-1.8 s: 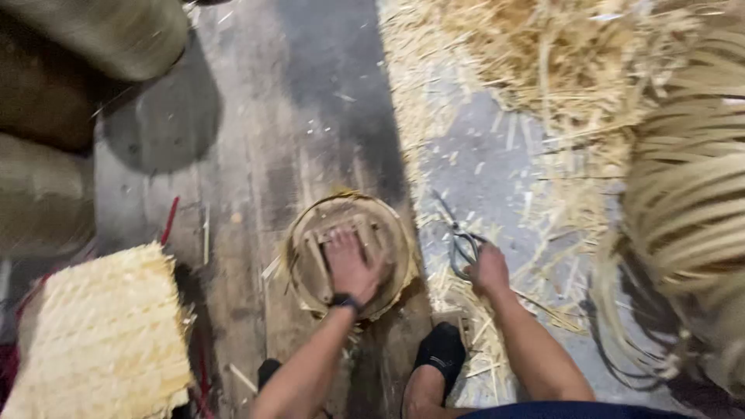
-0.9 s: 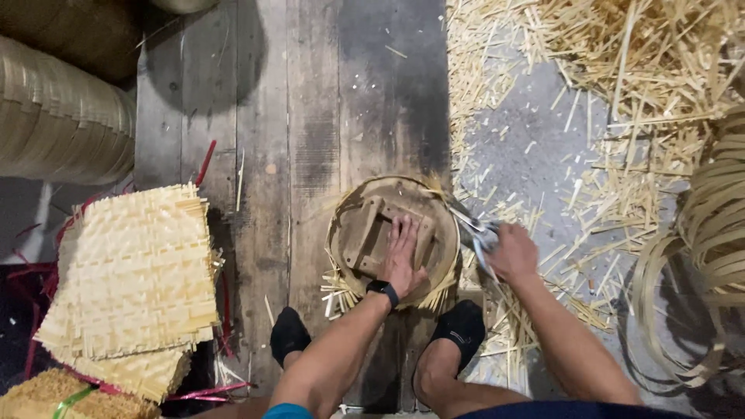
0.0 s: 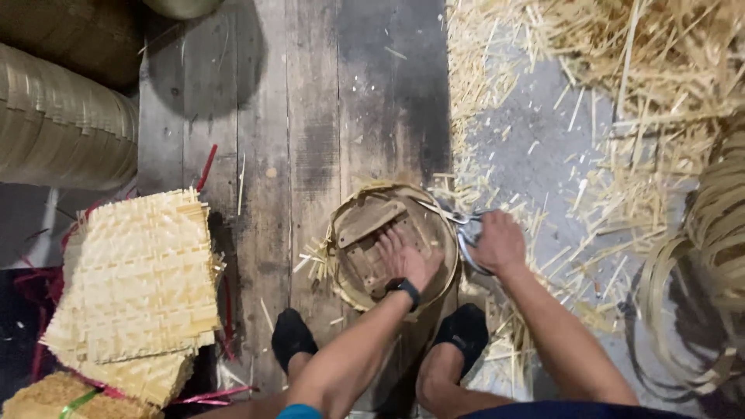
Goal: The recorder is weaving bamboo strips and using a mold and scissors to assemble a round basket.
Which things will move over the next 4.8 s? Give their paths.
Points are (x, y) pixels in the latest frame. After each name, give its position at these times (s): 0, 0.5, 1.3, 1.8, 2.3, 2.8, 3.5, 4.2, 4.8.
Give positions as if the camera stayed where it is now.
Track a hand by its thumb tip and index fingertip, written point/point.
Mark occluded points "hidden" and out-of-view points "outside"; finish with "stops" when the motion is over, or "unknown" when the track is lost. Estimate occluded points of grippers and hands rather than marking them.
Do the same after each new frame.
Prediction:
metal scissors: (463, 223) (465, 226) (471, 229) (468, 225) (469, 222) (465, 218) (466, 221) (482, 223) (479, 222)
left hand: (441, 252)/(394, 225) (428, 282)/(403, 234) (393, 287)/(407, 253) (433, 268)/(403, 215) (420, 291)/(427, 232) (388, 299)/(428, 253) (425, 296)/(409, 241) (400, 313)/(416, 257) (383, 306)/(416, 265)
right hand: (460, 235)/(487, 222) (481, 241)/(487, 231) (480, 239)/(496, 231) (466, 234)/(488, 223) (465, 232)/(493, 225) (467, 230)/(489, 229) (476, 228)/(489, 215) (481, 239)/(505, 215) (471, 235)/(498, 225)

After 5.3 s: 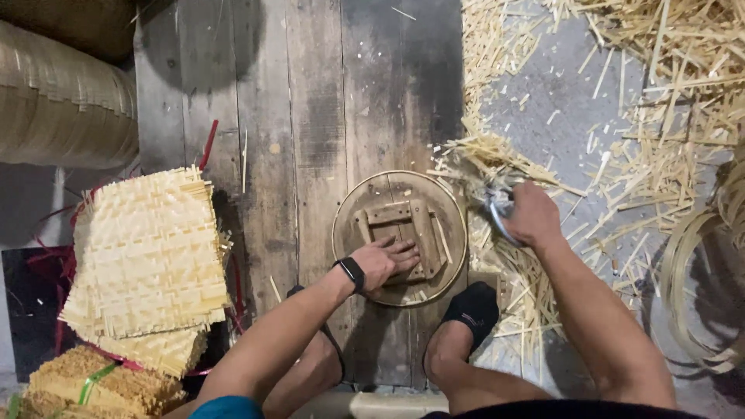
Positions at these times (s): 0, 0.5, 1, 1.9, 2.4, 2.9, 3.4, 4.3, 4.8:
metal scissors: (494, 200) (485, 197) (533, 183) (544, 191) stops
round wooden mold: (399, 237) (400, 243) (401, 243) (403, 244) (403, 250) (400, 228) (404, 246) (460, 289) (425, 278)
round woven bamboo basket: (399, 239) (400, 244) (401, 244) (404, 245) (408, 249) (404, 225) (417, 232) (357, 185) (299, 130)
left hand: (376, 289)/(417, 255) (374, 295)/(417, 262) (416, 233)/(419, 220) (363, 201)/(356, 199) (345, 264)/(344, 264) (361, 269)/(362, 271) (366, 253)/(363, 255) (307, 184)/(288, 175) (311, 195)/(315, 191)
right hand: (490, 211)/(514, 205) (488, 207)/(505, 198) (525, 205)/(562, 199) (469, 257)/(471, 258) (468, 275)/(473, 270) (464, 251)/(463, 255) (426, 228)/(436, 213) (530, 280)/(528, 281) unknown

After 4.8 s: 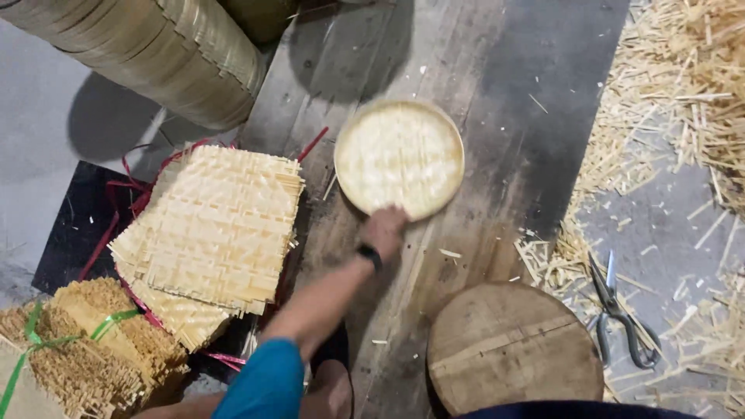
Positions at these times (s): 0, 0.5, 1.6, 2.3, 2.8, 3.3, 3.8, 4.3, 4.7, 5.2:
round wooden mold: (510, 343) (478, 322) (436, 261) (436, 261) (436, 261) (436, 261) hidden hidden hidden hidden
round woven bamboo basket: (399, 159) (371, 109) stops
woven bamboo mat: (223, 228) (223, 228) (203, 238) (459, 268) (462, 262) (484, 260) (452, 258) (448, 258) (459, 267) (459, 267)
left hand: (401, 221)/(405, 220) (312, 222)/(271, 192) (218, 252)/(216, 257) (411, 290)/(402, 271) (391, 254)/(379, 246) (421, 273)/(419, 265) (393, 251)/(375, 238) (389, 252)/(361, 223) (376, 244)/(341, 218) (349, 249)/(320, 229)

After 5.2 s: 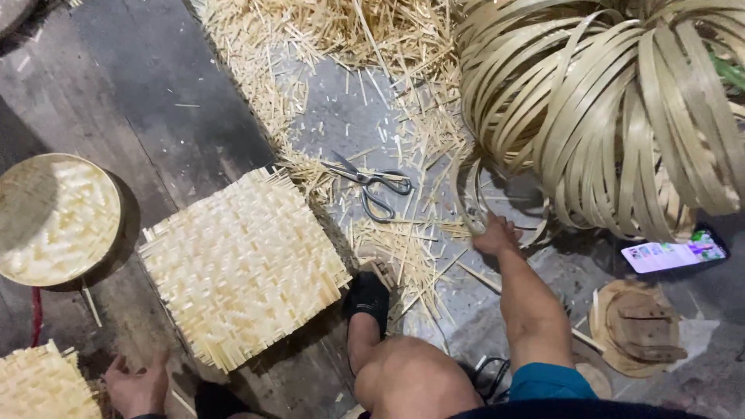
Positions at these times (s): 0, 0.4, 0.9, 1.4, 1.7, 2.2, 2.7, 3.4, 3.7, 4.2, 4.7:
bunch of bamboo hoops: (501, 200) (491, 211) (410, 166) (399, 141) (401, 150) (381, 173) stops
single bamboo hoop: hidden hidden hidden hidden hidden (239, 157) (237, 257) (202, 257) (195, 237) (194, 247) (230, 281)
left hand: (164, 353)/(119, 368) (158, 359)/(119, 369) (159, 355)/(134, 355) (158, 368)/(132, 369) (158, 367)/(134, 367) (148, 266)/(175, 240) (101, 303)/(127, 318) (110, 313)/(122, 321) (103, 335)/(134, 345) (119, 342)/(153, 353) (144, 335)/(141, 323)
right hand: (473, 243)/(490, 221) (479, 256)/(492, 232) (429, 219)/(416, 207) (396, 200)/(398, 185) (399, 194)/(401, 195) (362, 158)/(353, 181) (289, 158)/(306, 186) (274, 195)/(277, 221) (309, 193)/(297, 217) (297, 222)/(286, 237) (296, 237)/(294, 221)

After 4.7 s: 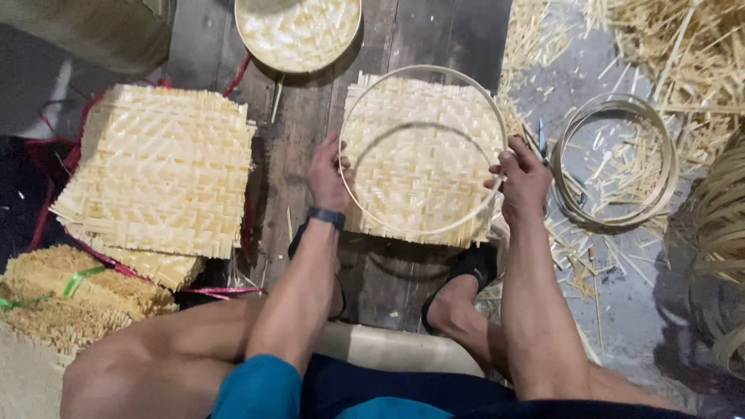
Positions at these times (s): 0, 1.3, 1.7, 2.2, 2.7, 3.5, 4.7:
woven bamboo mat: (419, 161) (419, 161) (419, 161) (419, 161) (446, 165) (436, 159) (429, 169)
single bamboo hoop: (424, 150) (427, 162) (430, 165) (446, 164) (444, 170) (435, 161) (424, 180)
left hand: (334, 144)/(338, 133) (363, 160)/(357, 152) (368, 154)/(360, 146) (447, 86)/(444, 85) (450, 92)/(443, 104) (398, 93)/(383, 117) (328, 122)/(359, 132)
right hand: (506, 153)/(511, 137) (493, 172)/(495, 169) (499, 179)/(499, 173) (412, 201)/(418, 166) (479, 104)/(481, 113) (502, 110)/(492, 134) (549, 161)/(514, 163)

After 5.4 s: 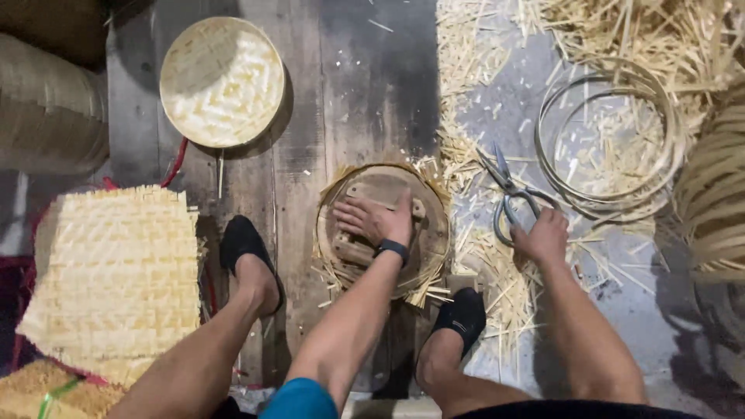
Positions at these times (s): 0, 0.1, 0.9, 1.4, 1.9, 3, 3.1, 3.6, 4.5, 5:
metal scissors: (512, 191) (514, 187) (464, 216) (450, 204) (455, 197) (462, 201) (464, 198) (460, 209) (461, 198) (457, 198)
left hand: (408, 184)/(344, 190) (417, 190)/(352, 184) (427, 239)/(389, 188) (423, 247)/(397, 192) (414, 265)/(414, 205) (432, 241)/(389, 207) (433, 245)/(392, 209) (431, 256)/(393, 212) (396, 282)/(401, 228) (417, 227)/(365, 196)
right hand: (524, 221)/(545, 206) (521, 230)/(540, 213) (465, 232)/(488, 222) (455, 221)/(481, 209) (466, 213)/(484, 204) (463, 220)/(494, 210) (464, 218)/(496, 211) (466, 223)/(487, 225) (473, 213)/(486, 205) (465, 215)/(488, 204)

